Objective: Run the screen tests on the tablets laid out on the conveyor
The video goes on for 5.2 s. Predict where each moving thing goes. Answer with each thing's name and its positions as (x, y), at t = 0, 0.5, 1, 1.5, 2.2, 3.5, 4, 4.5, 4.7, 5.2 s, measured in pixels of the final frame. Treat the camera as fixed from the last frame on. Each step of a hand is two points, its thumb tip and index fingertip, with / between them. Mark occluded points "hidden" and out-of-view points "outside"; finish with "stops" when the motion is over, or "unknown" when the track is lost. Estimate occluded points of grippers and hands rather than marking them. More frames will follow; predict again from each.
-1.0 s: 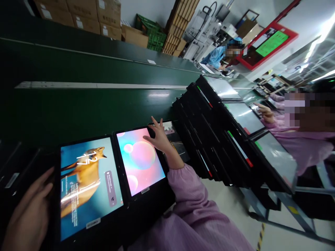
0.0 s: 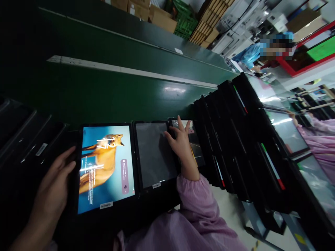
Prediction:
left hand: (78, 159)/(74, 146) (80, 158)/(74, 145) (83, 158)/(76, 145) (81, 162)/(77, 144) (97, 153)/(85, 133) unknown
right hand: (165, 131)/(166, 129) (165, 133)/(167, 130) (166, 136)/(168, 131) (190, 161)/(184, 156) (182, 177)/(174, 167) (207, 166)/(197, 164) (209, 162)/(202, 155) (184, 179)/(173, 175) (179, 170)/(170, 168) (180, 180)/(170, 178)

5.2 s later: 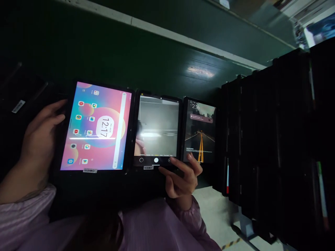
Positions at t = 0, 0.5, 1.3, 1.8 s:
left hand: (68, 120)/(65, 101) (69, 119)/(67, 101) (68, 120)/(67, 104) (78, 125)/(67, 102)
right hand: (170, 175)/(159, 170) (172, 165)/(161, 160) (170, 161)/(160, 161) (174, 167)/(163, 165)

